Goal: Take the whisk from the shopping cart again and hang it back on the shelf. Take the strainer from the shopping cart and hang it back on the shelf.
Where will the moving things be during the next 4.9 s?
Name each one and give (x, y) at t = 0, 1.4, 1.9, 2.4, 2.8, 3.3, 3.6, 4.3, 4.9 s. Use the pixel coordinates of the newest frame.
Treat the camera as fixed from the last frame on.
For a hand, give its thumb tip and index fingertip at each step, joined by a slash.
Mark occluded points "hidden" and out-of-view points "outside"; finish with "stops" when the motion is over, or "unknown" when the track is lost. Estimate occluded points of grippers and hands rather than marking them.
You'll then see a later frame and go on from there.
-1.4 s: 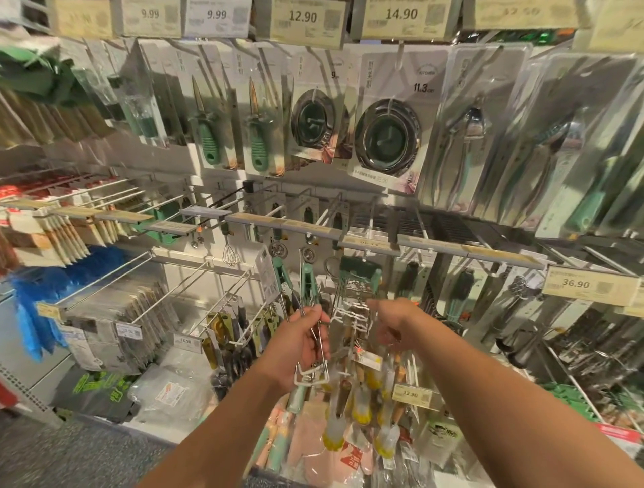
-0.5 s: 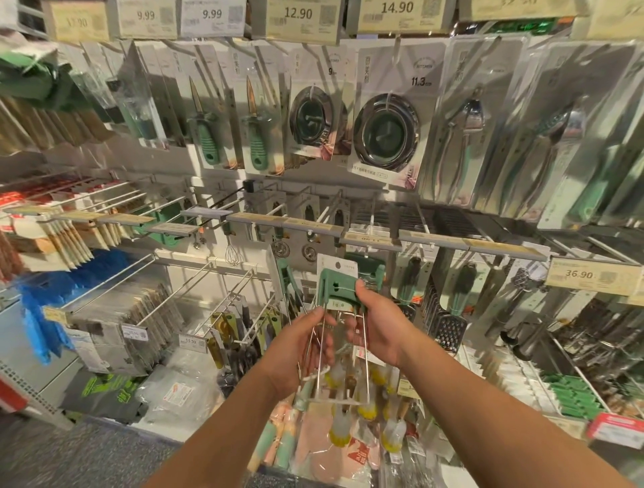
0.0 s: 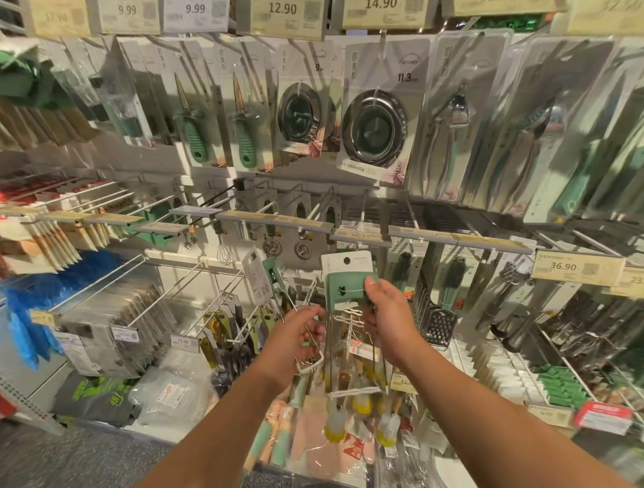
green-handled wire whisk tool: (351, 317) (356, 280) hidden hidden hidden hidden hidden hidden hidden
green-handled wire whisk tool: (286, 304) (322, 312) (334, 314) (347, 309) (352, 302) (347, 284) (350, 284) (350, 284) hidden
left hand: (319, 309)/(327, 313) (333, 315)/(338, 322) (326, 309)/(340, 334) (328, 310)/(341, 322) (326, 309)/(327, 310) (316, 307)/(321, 310) (320, 318)/(327, 321) (480, 424)/(470, 426) outside
right hand: (367, 280)/(354, 289) (344, 283)/(335, 303) (346, 275)/(340, 283) (359, 285)/(362, 284) (365, 272)/(372, 285) (360, 259)/(372, 278) (369, 295)/(383, 315) (548, 477)/outside unknown

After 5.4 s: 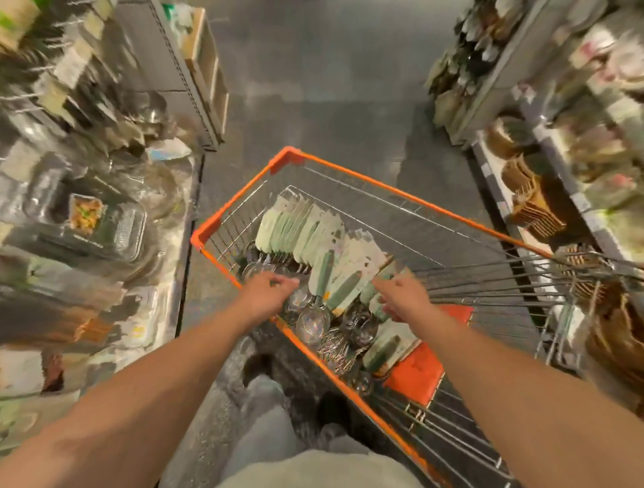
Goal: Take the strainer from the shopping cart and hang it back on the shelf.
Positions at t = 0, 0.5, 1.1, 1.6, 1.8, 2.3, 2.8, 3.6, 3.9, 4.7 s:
green-handled mesh strainer: (318, 297) (318, 297) (317, 296) (311, 293) (312, 287) (313, 279) (318, 268) (367, 136) (280, 188) outside
bunch of green-handled mesh strainers: (302, 267) (302, 267) (302, 267) (302, 267) (302, 267) (300, 254) (301, 242) (314, 108) (177, 187) hidden
left hand: (297, 280)/(291, 290) (284, 251)/(276, 258) (305, 234)/(303, 242) (296, 239)/(292, 231) (298, 236)/(296, 233) (304, 244)/(305, 240) (310, 201)/(308, 226) (337, 46)/(338, 92) (198, 125)/(239, 144) unknown
right hand: (370, 278)/(380, 294) (350, 270)/(353, 293) (323, 263)/(333, 275) (317, 251)/(322, 275) (317, 247)/(334, 268) (313, 235)/(322, 266) (315, 220)/(318, 247) (343, 40)/(341, 95) (210, 124)/(241, 141) unknown

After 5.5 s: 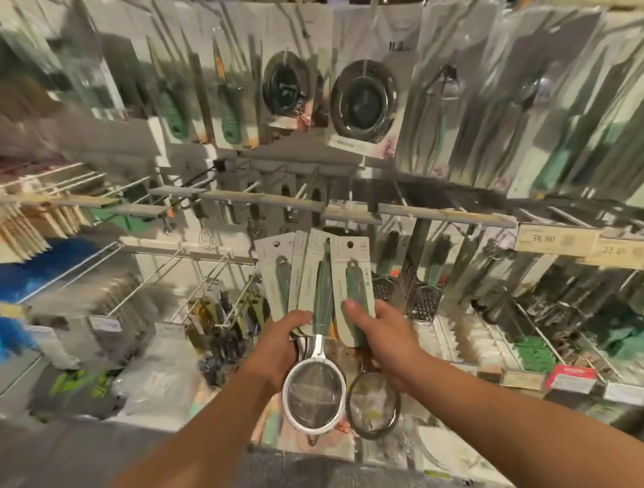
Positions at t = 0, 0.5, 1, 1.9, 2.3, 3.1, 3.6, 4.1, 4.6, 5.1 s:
green-handled mesh strainer: (363, 347) (351, 324) (301, 316) (295, 302) (295, 287) hidden hidden hidden hidden hidden
green-handled mesh strainer: (319, 337) (288, 326) (216, 324) (235, 309) (237, 309) (282, 314) (292, 303) (298, 287) (285, 234) hidden
green-handled mesh strainer: hidden hidden hidden hidden hidden (238, 312) (252, 312) (249, 312) (248, 317) (258, 316)
bunch of green-handled mesh strainers: (302, 334) (271, 325) (212, 320) (230, 307) (231, 308) (233, 309) (245, 309) (241, 309) stops
left hand: (322, 318)/(320, 327) (276, 302)/(261, 302) (212, 296)/(204, 297) (234, 290)/(218, 287) (236, 291)/(230, 288) (246, 289)/(255, 289) (260, 292)/(256, 287) (255, 297)/(257, 289) (254, 295)/(259, 286) (252, 282)/(260, 280)
right hand: (346, 299)/(345, 302) (333, 285)/(334, 287) (293, 276)/(298, 282) (282, 262)/(301, 274) (293, 242)/(317, 252) (279, 282)/(277, 275) (294, 270)/(293, 268) (299, 248)/(313, 256) (265, 259)/(269, 270) (268, 267)/(269, 264)

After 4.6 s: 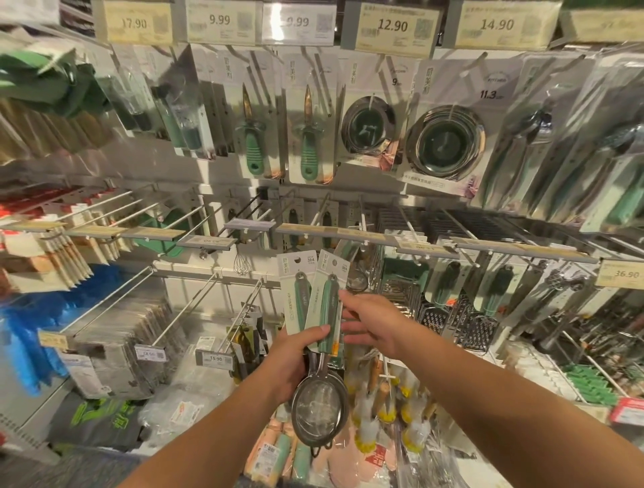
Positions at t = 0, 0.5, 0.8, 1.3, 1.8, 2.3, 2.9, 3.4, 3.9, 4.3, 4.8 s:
green-handled mesh strainer: (324, 352) (335, 351) (351, 351) (370, 340) (353, 313) (362, 269) hidden hidden hidden hidden hidden
green-handled mesh strainer: hidden (311, 344) (318, 348) (311, 345) (304, 344) (317, 347) (332, 351) (357, 347) (359, 328) (360, 275) hidden
bunch of green-handled mesh strainers: (311, 348) (311, 347) (316, 348) (311, 345) (303, 344) (316, 346) (320, 348) (309, 344) (297, 339) (306, 344) (336, 347)
left hand: (330, 330)/(329, 319) (330, 317)/(330, 313) (332, 314)/(333, 311) (325, 309)/(324, 311) (317, 308)/(319, 312) (333, 311)/(331, 309) (341, 317)/(340, 314) (322, 315)/(311, 321) (307, 310)/(308, 310) (316, 314)/(318, 314) (339, 323)/(332, 323)
right hand: (336, 292)/(336, 303) (343, 301)/(341, 297) (353, 296)/(352, 291) (365, 283)/(363, 282) (358, 277)/(374, 282) (334, 286)/(336, 300) (342, 292)/(337, 298) (362, 278)/(371, 281) (365, 263)/(380, 265) (335, 280)/(335, 293) (340, 295)/(335, 299)

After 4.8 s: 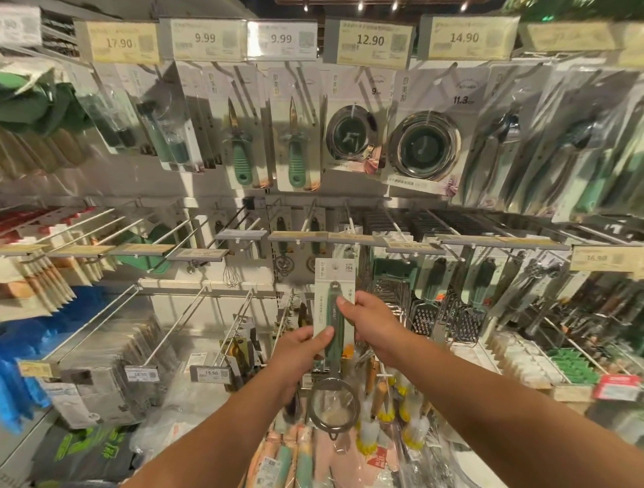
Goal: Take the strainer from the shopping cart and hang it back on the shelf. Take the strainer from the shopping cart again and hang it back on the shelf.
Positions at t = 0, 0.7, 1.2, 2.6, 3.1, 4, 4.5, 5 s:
bunch of green-handled mesh strainers: (334, 349) (351, 334) (350, 293) hidden hidden hidden hidden hidden
left hand: (335, 325)/(329, 325) (335, 305)/(334, 304) (314, 291)/(320, 297) outside outside outside outside outside
right hand: (334, 297)/(330, 302) (357, 270)/(369, 272) (344, 267)/(359, 274) outside unknown

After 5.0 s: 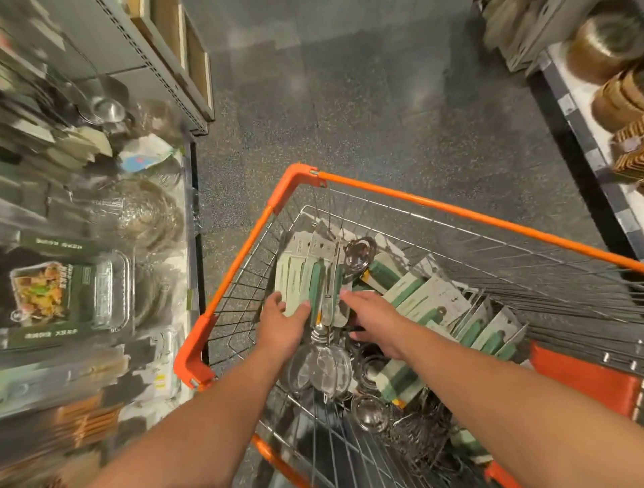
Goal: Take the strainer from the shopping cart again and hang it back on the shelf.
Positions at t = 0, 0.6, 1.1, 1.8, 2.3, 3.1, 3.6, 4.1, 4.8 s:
bunch of green-handled mesh strainers: (313, 320) (313, 321) (314, 329) (273, 413) outside hidden hidden hidden hidden
green-handled mesh strainer: hidden hidden (326, 327) (312, 412) outside hidden hidden hidden hidden
left hand: (308, 301)/(280, 290) (342, 316)/(293, 299) (321, 318)/(308, 305) (311, 436)/(294, 353) outside unknown
right hand: (341, 288)/(342, 297) (362, 278)/(331, 303) (343, 283)/(331, 302) (284, 365)/(312, 357) outside unknown

